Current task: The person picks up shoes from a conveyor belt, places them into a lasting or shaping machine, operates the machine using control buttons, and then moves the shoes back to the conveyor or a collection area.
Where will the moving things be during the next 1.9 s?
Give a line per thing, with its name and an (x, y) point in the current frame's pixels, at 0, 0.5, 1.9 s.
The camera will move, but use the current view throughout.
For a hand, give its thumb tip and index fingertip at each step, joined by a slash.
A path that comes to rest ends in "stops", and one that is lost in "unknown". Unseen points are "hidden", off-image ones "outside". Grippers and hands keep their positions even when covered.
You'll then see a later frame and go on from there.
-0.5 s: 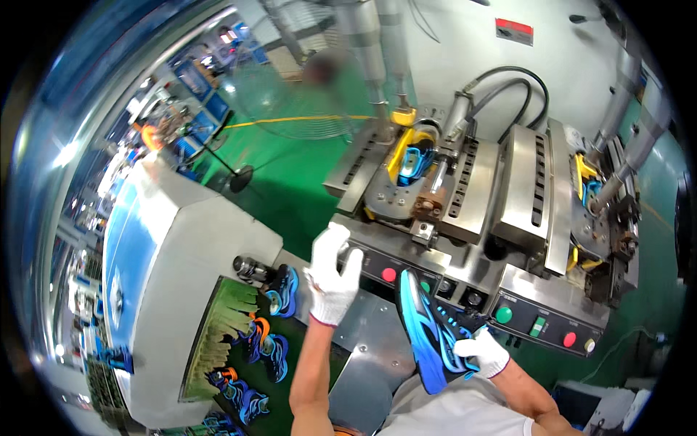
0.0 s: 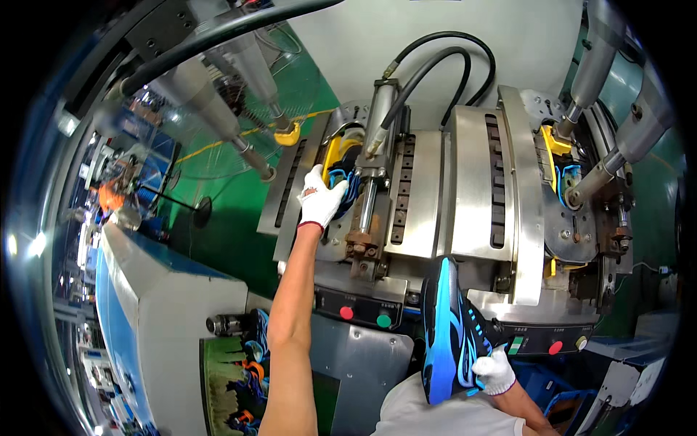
black and blue sneaker: (452, 330) (443, 306) (314, 221)
black and blue sneaker: (345, 180) (314, 187) (334, 409)
left hand: (342, 185)/(316, 167) (311, 194)/(283, 181) (357, 401)/(349, 407)
right hand: (471, 368)/(461, 323) (454, 344)/(455, 305) (327, 261)/(321, 224)

